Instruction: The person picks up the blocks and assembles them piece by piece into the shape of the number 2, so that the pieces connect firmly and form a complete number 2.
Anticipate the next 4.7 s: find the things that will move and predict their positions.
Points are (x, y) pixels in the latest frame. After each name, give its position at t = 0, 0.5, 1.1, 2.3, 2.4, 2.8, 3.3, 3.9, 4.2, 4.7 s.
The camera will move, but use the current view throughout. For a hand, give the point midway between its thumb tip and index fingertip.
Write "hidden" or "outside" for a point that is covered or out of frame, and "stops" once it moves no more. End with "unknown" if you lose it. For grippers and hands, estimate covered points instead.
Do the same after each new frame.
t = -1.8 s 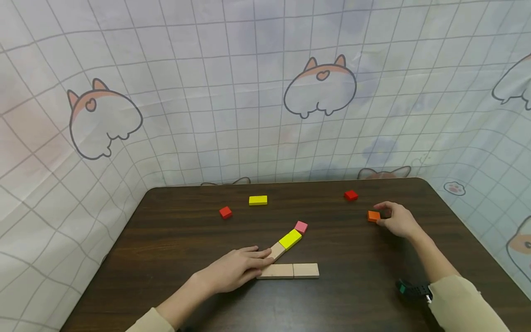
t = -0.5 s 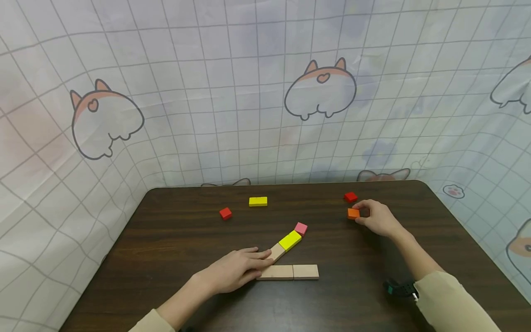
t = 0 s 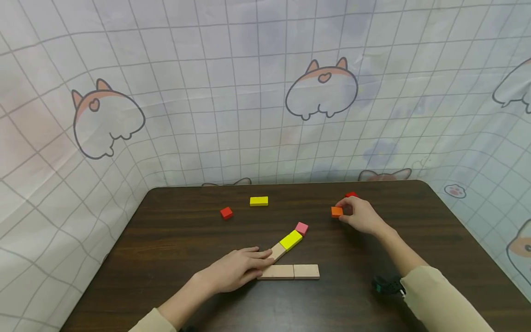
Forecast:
small orange block: (337, 211) (320, 212) (307, 214) (304, 218) stops
right hand: (334, 210) (319, 210) (306, 214) (304, 216) (304, 216) (305, 216) (315, 209) (343, 198) (350, 195) (349, 195)

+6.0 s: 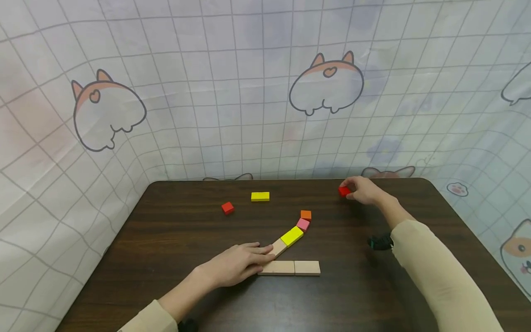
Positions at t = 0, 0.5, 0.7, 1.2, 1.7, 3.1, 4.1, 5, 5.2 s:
small red block: (344, 191) (332, 191) (326, 193) (312, 199) (306, 203) (302, 205) stops
right hand: (340, 192) (327, 191) (322, 193) (309, 199) (303, 202) (300, 203) (304, 206) (300, 211) (300, 212)

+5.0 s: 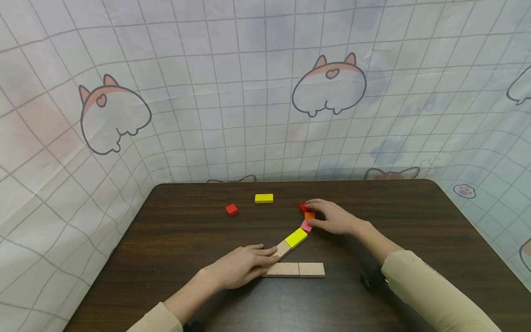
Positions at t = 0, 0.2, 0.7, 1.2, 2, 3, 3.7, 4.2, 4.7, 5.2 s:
yellow rectangular block: (264, 197) (264, 197) (264, 197) (264, 197) (264, 197) (264, 197) (264, 198) (265, 197) (274, 199) (286, 197)
left hand: (272, 260) (273, 260) (273, 261) (273, 256) (265, 218) (261, 198) (260, 196) (262, 197) (271, 198) (282, 196)

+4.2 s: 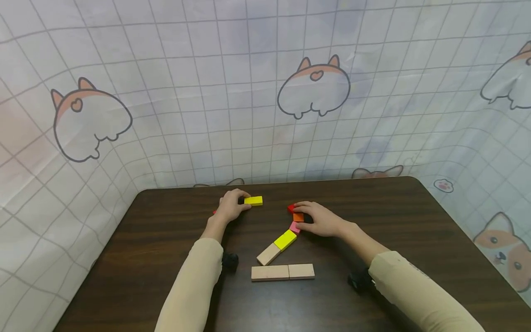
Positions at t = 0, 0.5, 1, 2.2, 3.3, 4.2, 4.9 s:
yellow rectangular block: (253, 200) (263, 201) (274, 199) (279, 205) stops
small red block: (215, 212) (215, 212) (215, 212) (215, 212) (215, 212) (220, 214) (230, 211)
left hand: (251, 199) (259, 201) (270, 199) (276, 205) (231, 201) (222, 213) (231, 210)

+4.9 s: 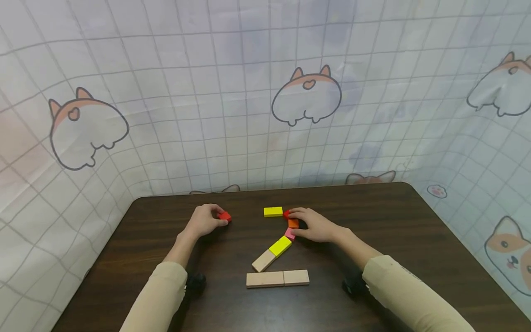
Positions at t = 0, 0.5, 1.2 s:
small red block: (225, 217) (240, 214) (255, 213)
left hand: (226, 215) (242, 213) (256, 212)

